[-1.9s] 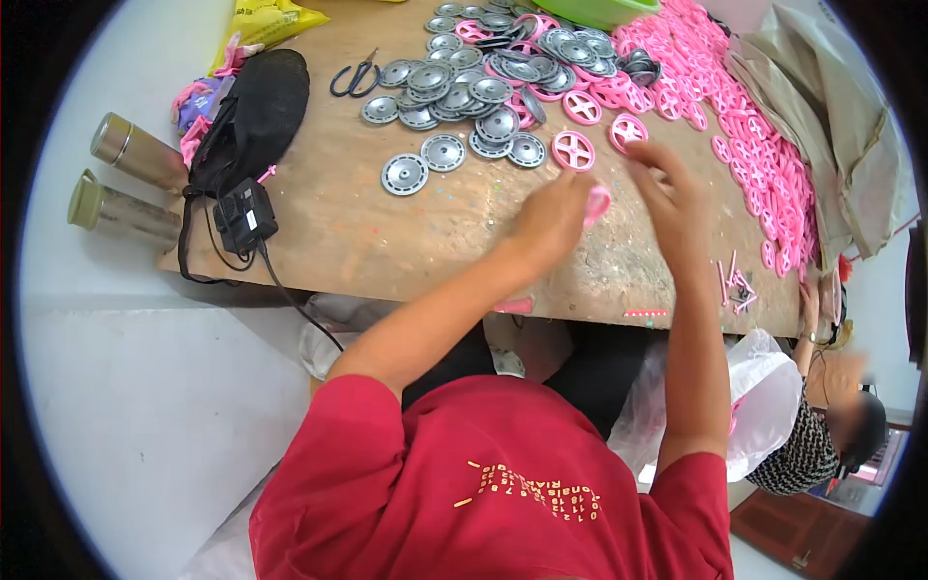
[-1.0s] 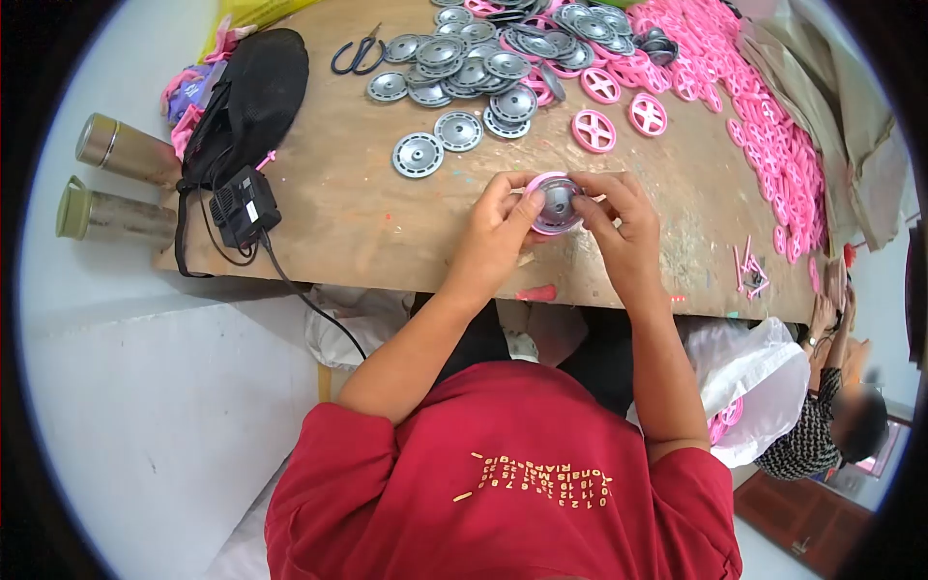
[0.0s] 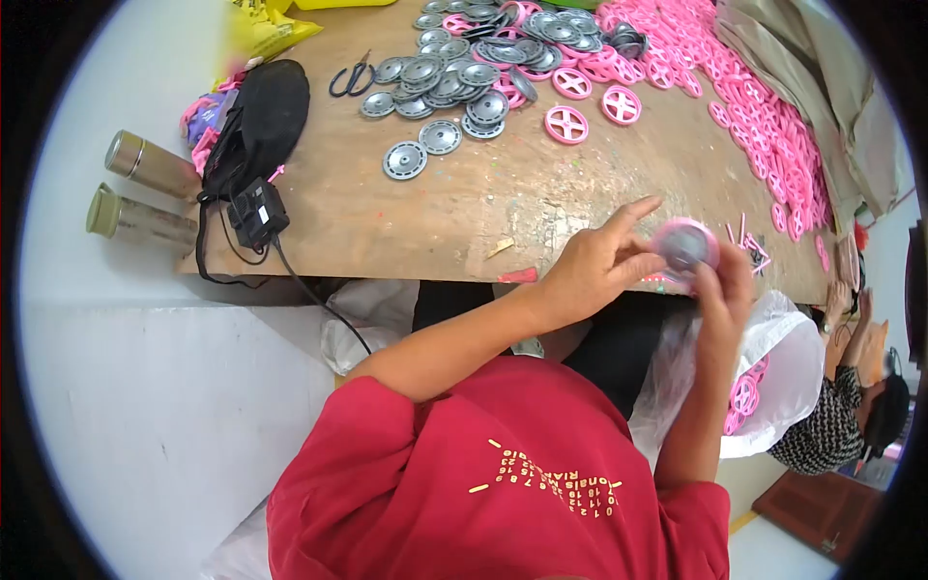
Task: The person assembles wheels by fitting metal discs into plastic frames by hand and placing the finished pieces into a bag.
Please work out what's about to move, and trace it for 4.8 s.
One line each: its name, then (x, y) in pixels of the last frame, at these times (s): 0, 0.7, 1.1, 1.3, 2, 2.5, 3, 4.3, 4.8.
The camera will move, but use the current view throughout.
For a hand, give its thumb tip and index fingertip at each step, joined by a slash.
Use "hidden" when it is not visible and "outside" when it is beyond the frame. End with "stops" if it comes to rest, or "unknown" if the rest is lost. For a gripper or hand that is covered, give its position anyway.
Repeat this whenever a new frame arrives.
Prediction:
pink plastic wheel frame: (566, 125) (566, 125) (566, 120) (568, 123) (614, 223) (656, 248) hidden hidden hidden
silver metal disc: (523, 87) (613, 163) (658, 213) (655, 213) (612, 227) (656, 249) hidden hidden hidden
pink plastic wheel frame: (510, 91) (510, 91) (510, 91) (510, 91) (510, 91) (510, 91) (510, 91) (569, 127) (606, 217)
silver metal disc: (487, 107) (487, 107) (487, 107) (487, 107) (487, 107) (487, 107) hidden (619, 170) (605, 218)
left hand: (643, 255)/(641, 201) (520, 101)/(534, 90) (567, 153)/(582, 134) (559, 131)/(566, 124) (608, 216)/(612, 193) (644, 259)/(645, 221) (498, 98)/(489, 76) (556, 134)/(556, 132) (600, 207)/(602, 184)
right hand: (701, 267)/(707, 241) (723, 255)/(725, 233) (665, 209)/(668, 189) (666, 211)/(671, 191) (640, 224)/(638, 205) (674, 267)/(683, 235) (810, 370)/(824, 360) (636, 176)/(634, 165) (627, 213)/(623, 200)

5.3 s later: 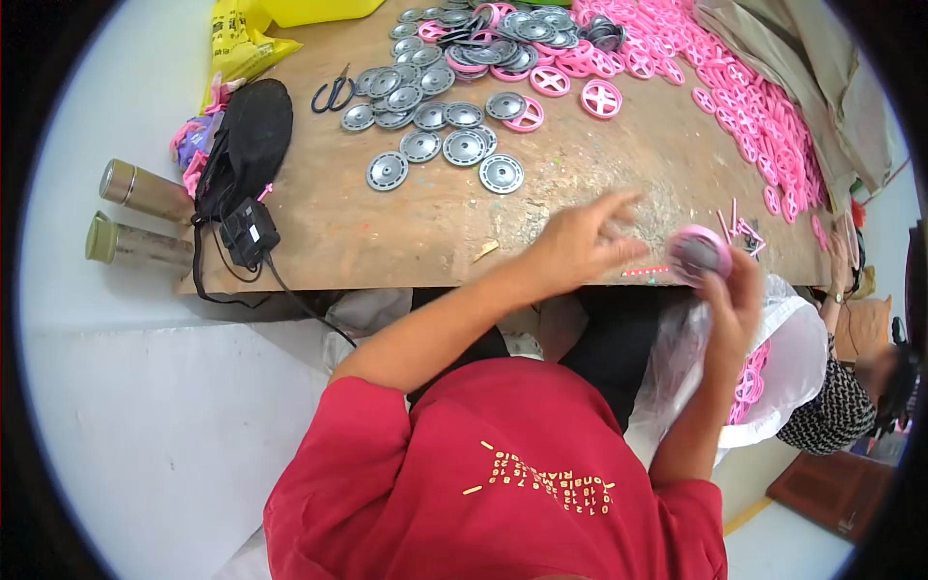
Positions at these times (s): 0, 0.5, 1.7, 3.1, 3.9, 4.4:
pink plastic wheel frame: (523, 115) (523, 115) (598, 211) hidden hidden hidden
silver metal disc: (505, 106) (508, 107) (602, 211) hidden hidden hidden
silver metal disc: (463, 148) (463, 148) (463, 148) (463, 148) (520, 114) (636, 186)
left hand: (636, 249)/(634, 204) (510, 111)/(503, 82) (592, 202)/(599, 188) (467, 129)/(468, 110) (526, 130)/(524, 102) (577, 117)/(576, 78)
right hand: (711, 275)/(724, 249) (775, 296)/(789, 276) (629, 221)/(630, 191) (751, 247)/(752, 230) (579, 141)/(581, 118) (655, 194)/(658, 176)

